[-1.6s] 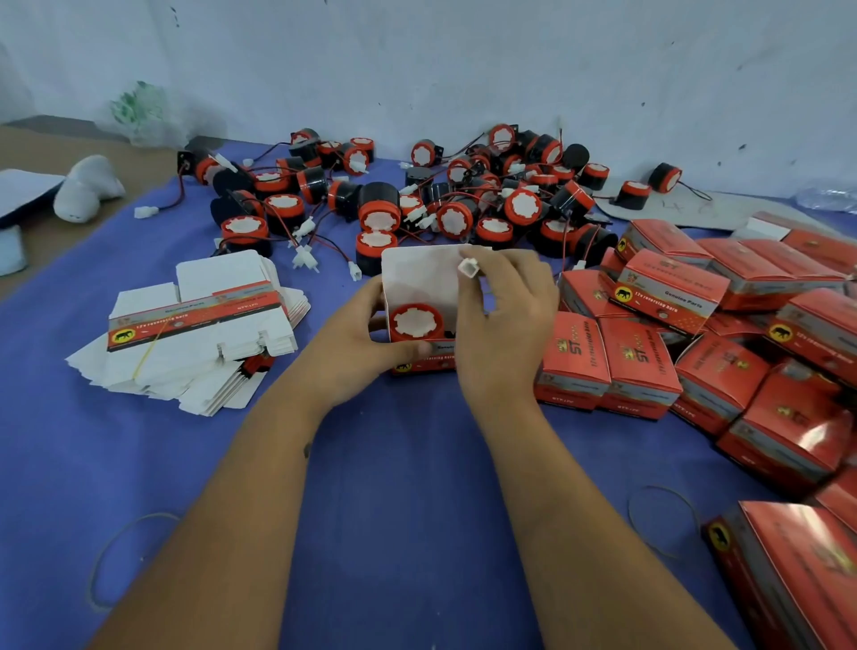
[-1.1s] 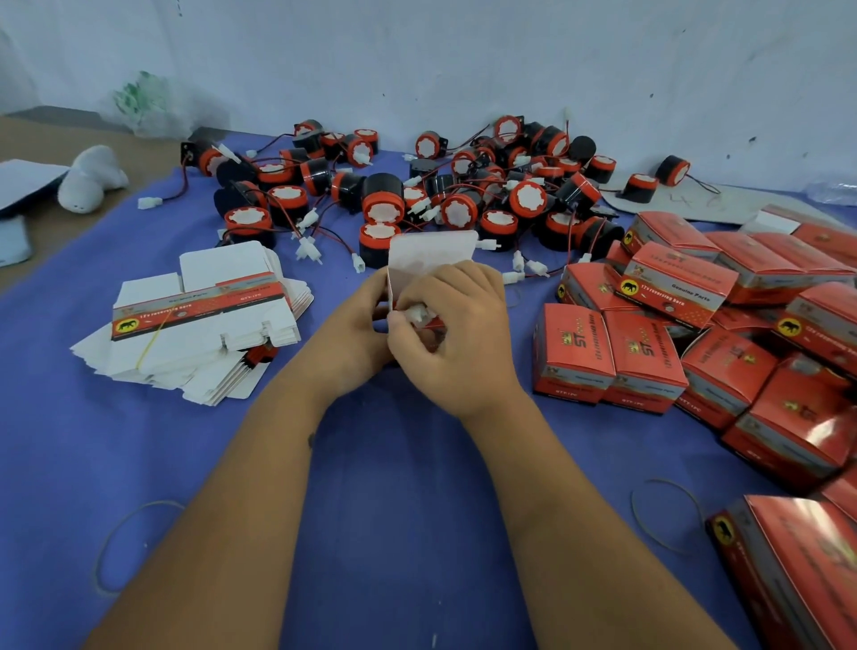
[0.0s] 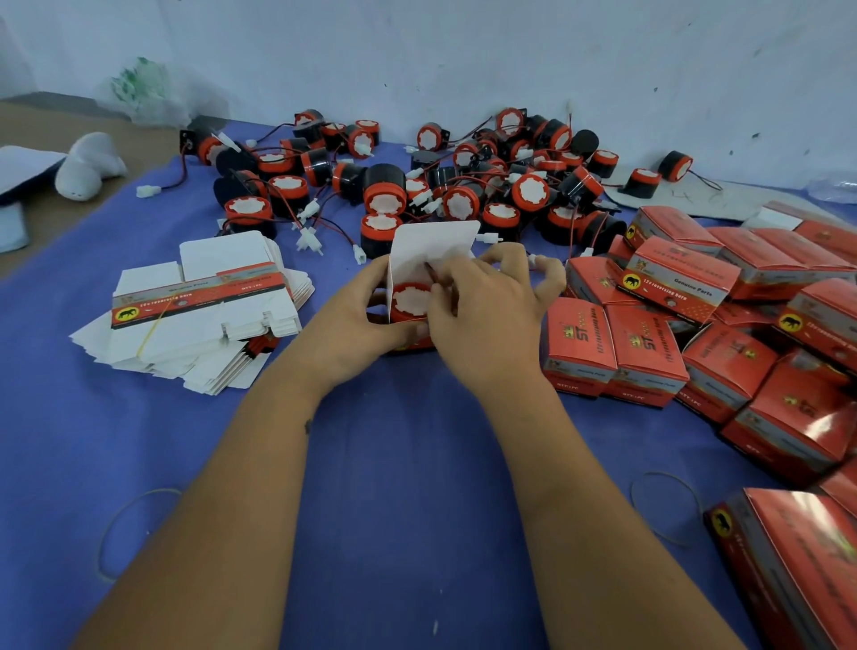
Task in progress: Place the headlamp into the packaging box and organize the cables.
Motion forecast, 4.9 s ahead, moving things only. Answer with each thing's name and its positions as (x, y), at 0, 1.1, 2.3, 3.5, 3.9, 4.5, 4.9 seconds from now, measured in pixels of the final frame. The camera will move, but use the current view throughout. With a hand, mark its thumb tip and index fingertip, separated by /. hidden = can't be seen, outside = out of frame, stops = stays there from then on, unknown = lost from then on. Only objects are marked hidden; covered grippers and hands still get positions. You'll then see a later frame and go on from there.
left hand: (429, 324)/(421, 258) (393, 269)/(412, 260) (380, 288)/(401, 281) (394, 281)/(398, 258) (397, 287)/(405, 260) (414, 298)/(423, 278) (383, 287)/(400, 265)
right hand: (445, 284)/(445, 295) (448, 279)/(439, 264) (478, 305)/(443, 280) (435, 279)/(429, 267) (431, 287)/(431, 270) (439, 289)/(440, 281) (443, 287)/(441, 277)

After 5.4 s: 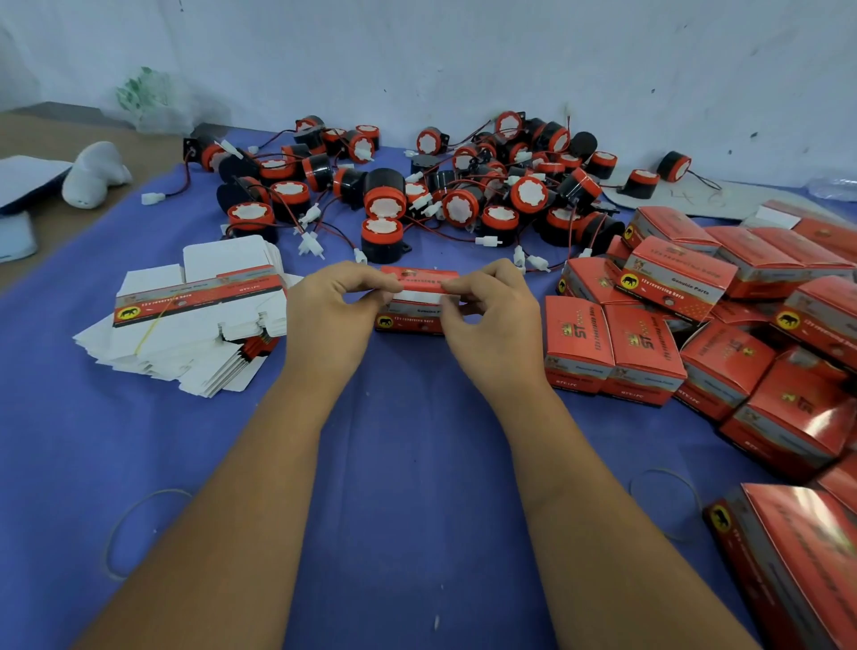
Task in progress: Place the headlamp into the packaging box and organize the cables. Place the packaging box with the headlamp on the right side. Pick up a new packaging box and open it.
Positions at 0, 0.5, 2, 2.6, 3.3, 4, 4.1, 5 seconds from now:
red packaging box: (416, 300) (421, 297) (634, 295) stops
red packaging box: (200, 296) (200, 296) (200, 296) (272, 292) (352, 284) (426, 276) (439, 278) (472, 184)
stack of flat box blanks: (193, 326) (193, 326) (178, 332) (249, 333) (326, 328) (361, 312) (344, 299) (270, 280)
flat red and white box blank: hidden hidden hidden hidden hidden (336, 270) (330, 269) (255, 266)
left hand: (382, 287)/(399, 276) (414, 309)/(421, 291) (291, 280)/(274, 250) (162, 258)/(176, 229) (296, 283)/(296, 263) (347, 309)/(348, 270) (301, 295)/(300, 268) (300, 307)/(313, 277)
right hand: (445, 296)/(444, 288) (443, 309)/(449, 308) (347, 330)/(341, 268) (324, 310)/(306, 293) (424, 288)/(414, 287) (504, 266)/(497, 258) (518, 267)/(510, 251) (521, 253)/(505, 260)

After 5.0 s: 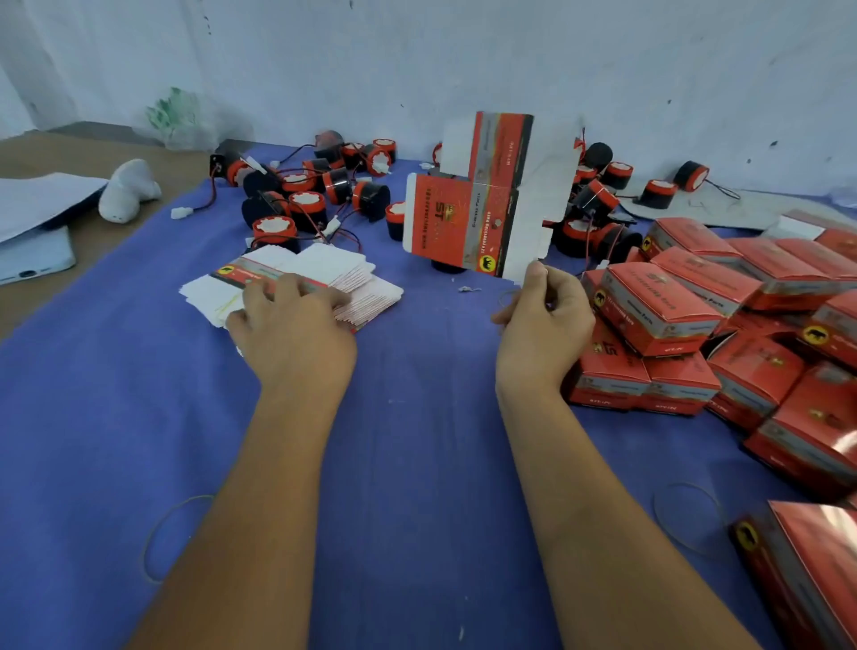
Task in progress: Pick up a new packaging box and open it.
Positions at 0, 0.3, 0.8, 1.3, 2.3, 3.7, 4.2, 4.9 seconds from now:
red packaging box: (490, 198) (456, 206) (473, 221) (413, 263) (429, 271) (434, 317) (434, 313) (430, 320)
stack of flat box blanks: (295, 292) (302, 309) (258, 305) (229, 312) stops
flat red and white box blank: (281, 279) (299, 282) (238, 289) (226, 292) stops
left hand: (322, 319)/(335, 289) (423, 270)/(384, 187) (307, 324)/(324, 269) (370, 247)/(376, 204) (424, 261)/(411, 188) (417, 264)/(432, 228) (416, 283)/(418, 249) (408, 290)/(417, 251)
right hand: (540, 266)/(524, 273) (506, 267)/(497, 277) (524, 263)/(519, 273) (479, 279)/(475, 279) (469, 269)/(466, 257) (470, 269)/(458, 276) (459, 261)/(439, 262) (444, 302)/(443, 280)

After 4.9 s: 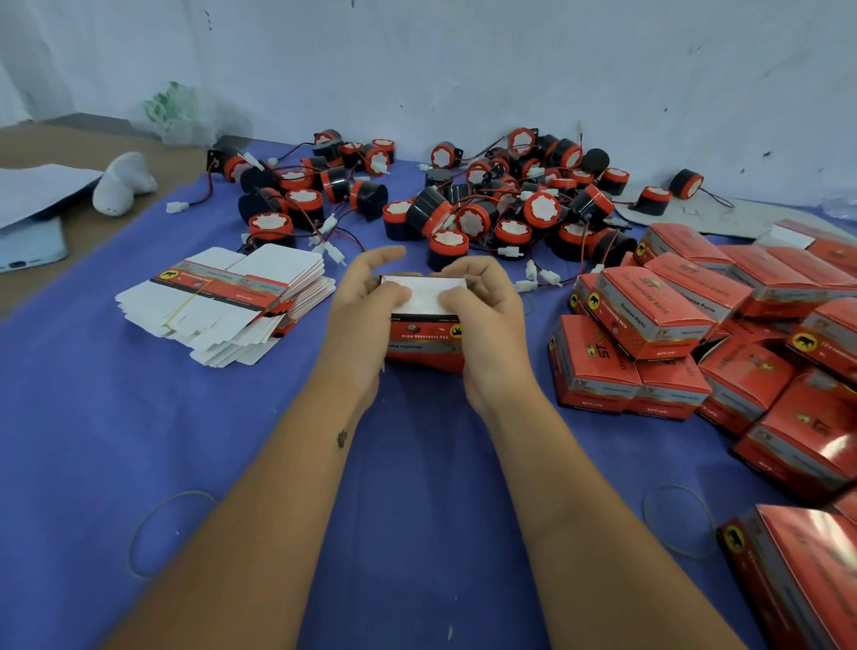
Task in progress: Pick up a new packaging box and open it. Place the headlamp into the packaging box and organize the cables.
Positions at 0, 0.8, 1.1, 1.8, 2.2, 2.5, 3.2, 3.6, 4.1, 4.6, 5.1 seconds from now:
red packaging box: (424, 319) (395, 270) (393, 287) (379, 278) (410, 291) (403, 301) (407, 302) (412, 310) (408, 302) (416, 320) (416, 317)
red and black headlamp: (475, 217) (475, 217) (468, 215) (501, 249) (484, 248) (417, 287) (408, 291) (405, 309) stops
left hand: (403, 288)/(413, 249) (406, 268)/(373, 240) (404, 325)/(363, 298) (399, 317)/(350, 277) (423, 335)/(384, 287) (422, 337)/(394, 300) (419, 339)/(399, 289) (431, 328)/(409, 270) (409, 330)/(410, 290) (429, 336)/(415, 280) (419, 301)/(416, 275)
right hand: (439, 301)/(439, 279) (441, 283)/(436, 292) (456, 238)/(467, 205) (525, 243)/(508, 239) (471, 246)/(516, 215) (391, 304)/(411, 261) (387, 296)/(421, 294) (458, 260)/(468, 246) (401, 301)/(407, 321) (445, 281)/(442, 246) (435, 301)/(433, 315)

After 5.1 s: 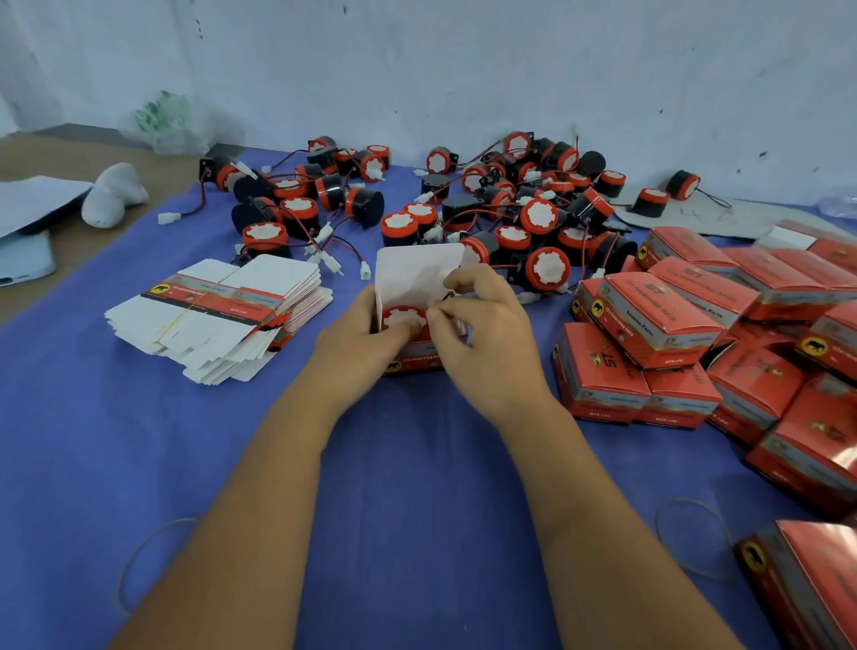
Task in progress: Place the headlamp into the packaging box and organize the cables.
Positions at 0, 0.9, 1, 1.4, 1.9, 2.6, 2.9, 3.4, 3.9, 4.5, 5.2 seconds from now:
red packaging box: (416, 328) (420, 330) (422, 330) (423, 341) (423, 338) (433, 331) (435, 329) (440, 328) (437, 331) (432, 331) (446, 316)
left hand: (419, 311)/(415, 285) (376, 289)/(402, 286) (394, 305)/(414, 289) (379, 313)/(410, 300) (412, 333)/(410, 299) (415, 319)/(417, 298) (404, 319)/(417, 298) (410, 309)/(416, 289) (406, 314)/(413, 306) (412, 335)/(404, 328) (410, 330)/(434, 288)
right hand: (435, 311)/(433, 325) (455, 309)/(429, 292) (453, 310)/(439, 290) (465, 325)/(440, 306) (434, 340)/(439, 305) (446, 316)/(448, 297) (462, 316)/(454, 294) (468, 309)/(463, 295) (464, 311)/(463, 296) (445, 345)/(464, 330) (451, 346)/(458, 324)

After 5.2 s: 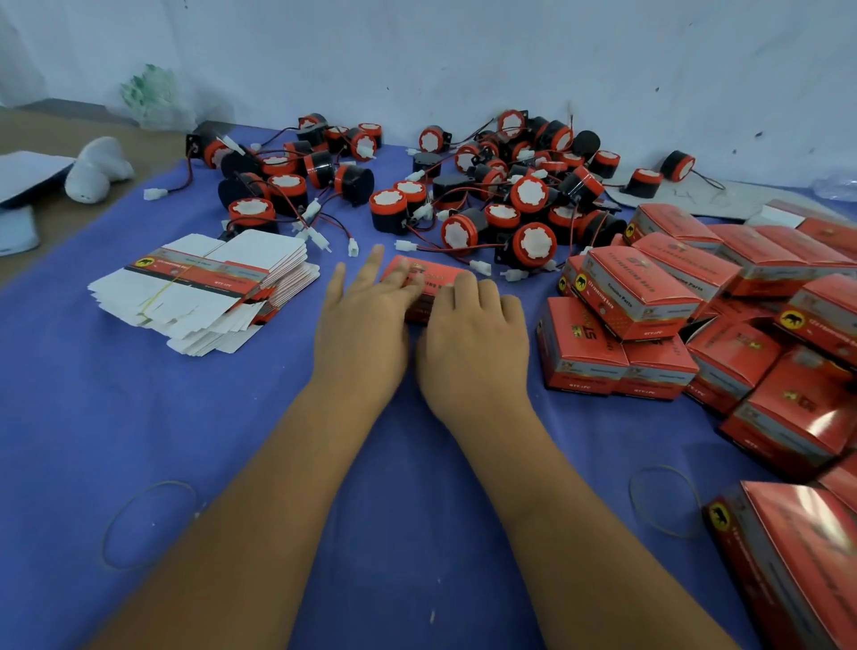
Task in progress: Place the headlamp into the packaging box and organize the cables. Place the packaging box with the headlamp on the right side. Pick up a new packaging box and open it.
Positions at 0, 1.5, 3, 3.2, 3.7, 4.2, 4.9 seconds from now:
red packaging box: (428, 288) (489, 281) stops
stack of flat box blanks: (204, 295) (335, 315) (367, 311) (378, 307) (382, 321) (379, 301) (375, 308)
flat red and white box blank: (195, 273) (332, 282) (370, 275) (379, 266) (383, 256) (398, 245) (390, 250)
left hand: (395, 304)/(420, 263) (317, 282)/(309, 257) (345, 298)/(348, 274) (367, 305)/(335, 246) (395, 318)/(335, 246) (358, 288)/(339, 271) (309, 268)/(285, 224)
right hand: (434, 320)/(443, 298) (379, 296)/(387, 286) (370, 291)/(413, 267) (395, 275)/(416, 264) (430, 258)/(460, 249) (433, 261)/(433, 246) (432, 265)/(420, 254)

